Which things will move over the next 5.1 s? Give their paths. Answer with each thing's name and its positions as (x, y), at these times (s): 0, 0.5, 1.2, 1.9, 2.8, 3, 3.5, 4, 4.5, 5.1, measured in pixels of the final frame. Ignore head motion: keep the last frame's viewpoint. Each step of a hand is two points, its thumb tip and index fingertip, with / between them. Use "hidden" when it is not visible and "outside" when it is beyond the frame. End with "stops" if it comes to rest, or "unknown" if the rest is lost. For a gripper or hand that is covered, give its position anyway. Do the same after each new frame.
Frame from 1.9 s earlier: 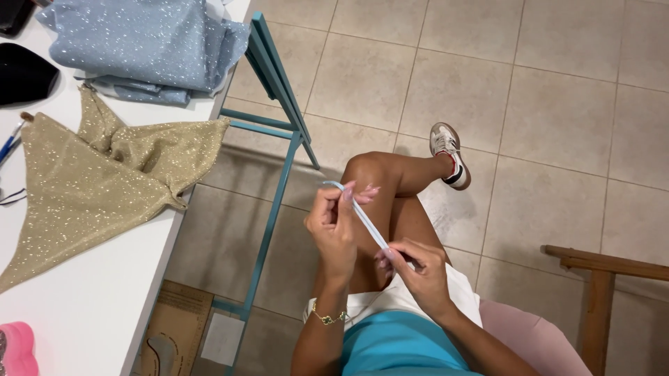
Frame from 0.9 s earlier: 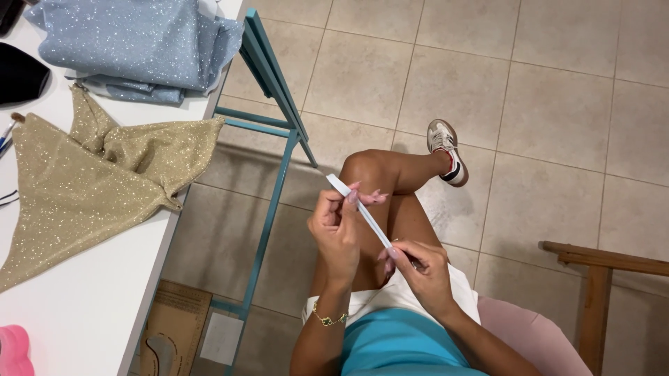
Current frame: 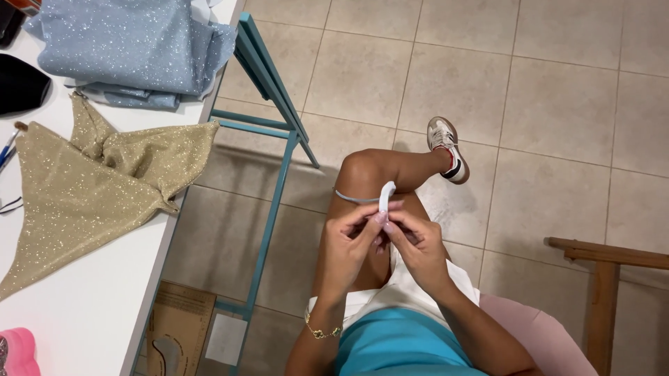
light blue fabric strap: (385, 196) (361, 209) (370, 204) (374, 201) (368, 213) (375, 208) (358, 196) (376, 201) (342, 199) (360, 202)
left hand: (385, 214)/(393, 207) (355, 196)/(367, 196) (385, 206)/(388, 212) (393, 216)/(394, 203) (356, 194)/(366, 191) (367, 190)/(375, 187) (338, 153)/(354, 148) (374, 180)/(388, 175) (322, 180)/(335, 169) (374, 216)/(376, 188)
right hand: (384, 222)/(372, 223) (379, 241)/(371, 250) (376, 227)/(370, 236) (388, 226)/(377, 234) (391, 248)/(383, 262) (398, 246)/(387, 252) (395, 266)/(393, 266) (382, 237)/(383, 206) (368, 235)/(365, 245) (373, 231)/(370, 239)

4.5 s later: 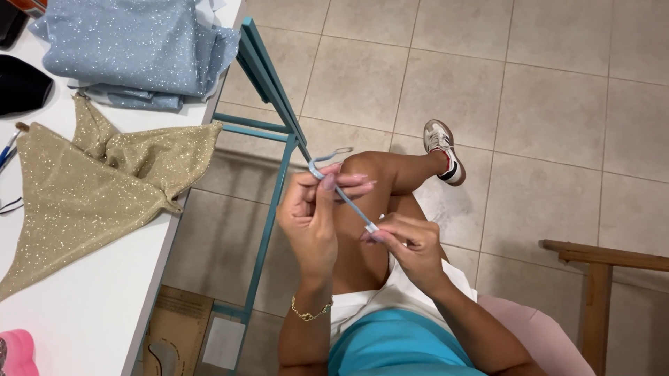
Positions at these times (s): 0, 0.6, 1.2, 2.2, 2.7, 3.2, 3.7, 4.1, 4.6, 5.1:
light blue fabric strap: (344, 197) (362, 201) (361, 217) (362, 215) (365, 213) (367, 220) (362, 218) (383, 207) (360, 218) (370, 214)
left hand: (325, 177)/(338, 167) (376, 214)/(377, 187) (354, 190)/(363, 185) (359, 198)/(374, 194) (368, 205)/(381, 189) (367, 208)/(377, 207) (351, 199)/(358, 195) (404, 225)/(408, 217) (356, 197)/(371, 192) (391, 225)/(397, 210)
right hand: (370, 233)/(366, 243) (374, 229)/(371, 237) (379, 241)/(374, 252) (375, 241)/(367, 245) (377, 246)/(369, 248) (376, 241)/(369, 246) (388, 257)/(379, 264) (391, 232)/(384, 239) (384, 249)/(376, 262) (391, 237)/(379, 231)

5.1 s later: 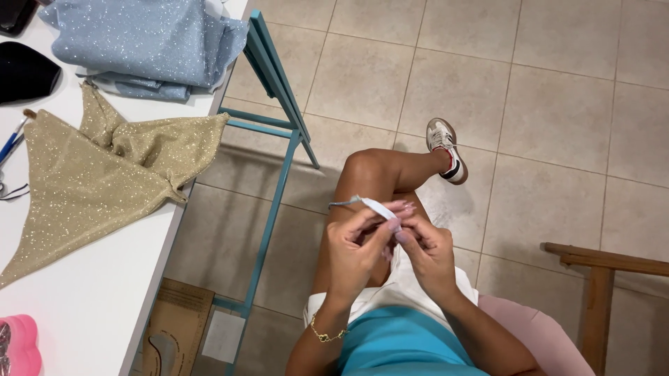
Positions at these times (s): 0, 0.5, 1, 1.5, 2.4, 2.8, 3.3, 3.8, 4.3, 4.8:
light blue fabric strap: (377, 208) (378, 213) (366, 194) (363, 185) (343, 190) (368, 194) (386, 209) (363, 205) (360, 187) (352, 156)
left hand: (398, 219)/(404, 204) (374, 204)/(380, 201) (356, 165)/(372, 156) (344, 147)/(362, 140) (317, 157)/(332, 149) (360, 175)/(369, 151) (389, 196)/(399, 190) (335, 163)/(346, 159) (312, 145)/(320, 132) (276, 69)/(286, 60)
right hand: (397, 232)/(384, 226) (395, 238)/(383, 248) (399, 234)/(391, 231) (398, 244)/(396, 238) (376, 235)/(375, 236) (388, 231)/(385, 228) (386, 227)/(384, 226) (399, 262)/(393, 263) (426, 246)/(421, 245) (446, 250)/(440, 254)

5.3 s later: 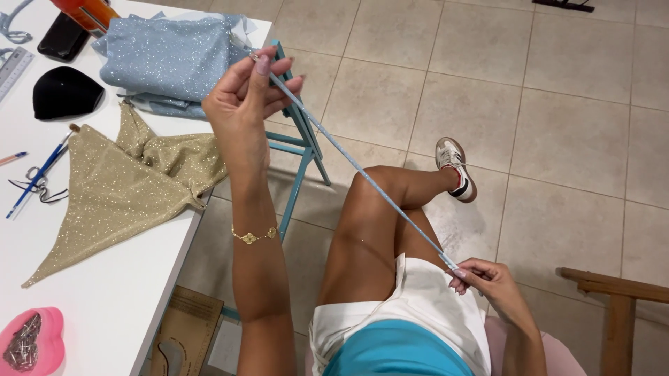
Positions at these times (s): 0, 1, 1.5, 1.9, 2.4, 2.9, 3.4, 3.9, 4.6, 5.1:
light blue fabric strap: (359, 169) (386, 224) (379, 220) (391, 219) (387, 224) (389, 217) (384, 229) (389, 224) (392, 216) (376, 225)
left hand: (266, 61)/(274, 49) (392, 218)/(406, 217) (372, 194)/(383, 193) (404, 223)/(405, 214) (387, 211)/(392, 215) (402, 228)/(396, 214) (383, 216)/(382, 217) (391, 215)/(386, 213) (398, 222)/(403, 216) (361, 200)/(366, 199)
right hand: (457, 272)/(450, 276) (392, 246)/(388, 243) (399, 257)/(395, 254) (399, 237)/(397, 230) (401, 247)/(399, 251) (401, 244)/(395, 242) (394, 249)/(394, 254) (396, 236)/(386, 251) (393, 231)/(388, 256) (409, 267)/(398, 288)

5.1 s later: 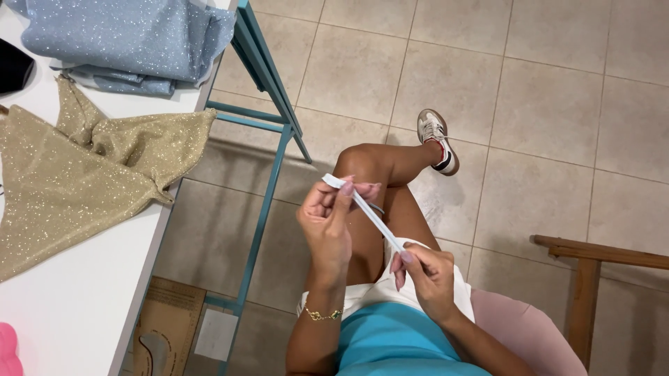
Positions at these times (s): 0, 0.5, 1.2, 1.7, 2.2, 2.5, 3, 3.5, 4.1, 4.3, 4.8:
light blue fabric strap: (367, 209) (386, 200) (385, 213) (385, 208) (395, 209) (384, 206) (387, 211) (363, 209) (387, 209) (374, 208) (387, 200)
left hand: (351, 183)/(356, 181) (397, 209)/(402, 196) (386, 193)/(390, 187) (383, 193)/(390, 188) (408, 201)/(414, 195) (388, 197)/(399, 195) (397, 199)/(405, 196) (336, 173)/(349, 168) (388, 202)/(378, 164) (366, 192)/(351, 160) (398, 223)/(397, 182)
right hand: (403, 251)/(391, 272) (391, 218)/(382, 230) (389, 249)/(378, 261) (392, 231)/(384, 251) (399, 237)/(388, 234) (388, 228)/(379, 248) (383, 228)/(374, 236) (398, 254)/(386, 271) (394, 229)/(383, 241) (390, 240)/(380, 254) (398, 229)/(385, 233)

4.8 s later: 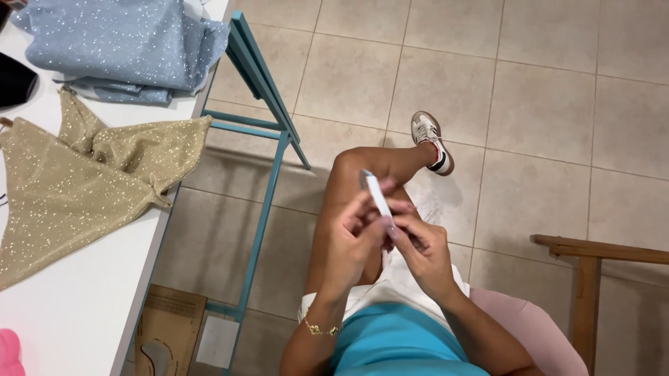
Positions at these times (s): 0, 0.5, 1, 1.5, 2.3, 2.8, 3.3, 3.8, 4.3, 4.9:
light blue fabric strap: (378, 198) (369, 213) (376, 207) (378, 206) (389, 209) (378, 209) (363, 219) (358, 213) (364, 214) (368, 222)
left hand: (390, 220)/(388, 181) (369, 194)/(375, 192) (404, 219)/(403, 201) (388, 207)/(391, 214) (406, 211)/(409, 205) (377, 197)/(390, 187) (359, 192)/(378, 185) (345, 190)/(363, 182) (340, 190)/(357, 175) (361, 206)/(369, 203)
right hand: (390, 227)/(379, 232) (379, 237)/(370, 242) (389, 226)/(385, 227) (384, 227)/(383, 241) (393, 240)/(383, 239) (386, 241)/(376, 249) (373, 255)/(370, 249) (364, 238)/(359, 240) (381, 246)/(372, 247) (375, 239)/(374, 243)

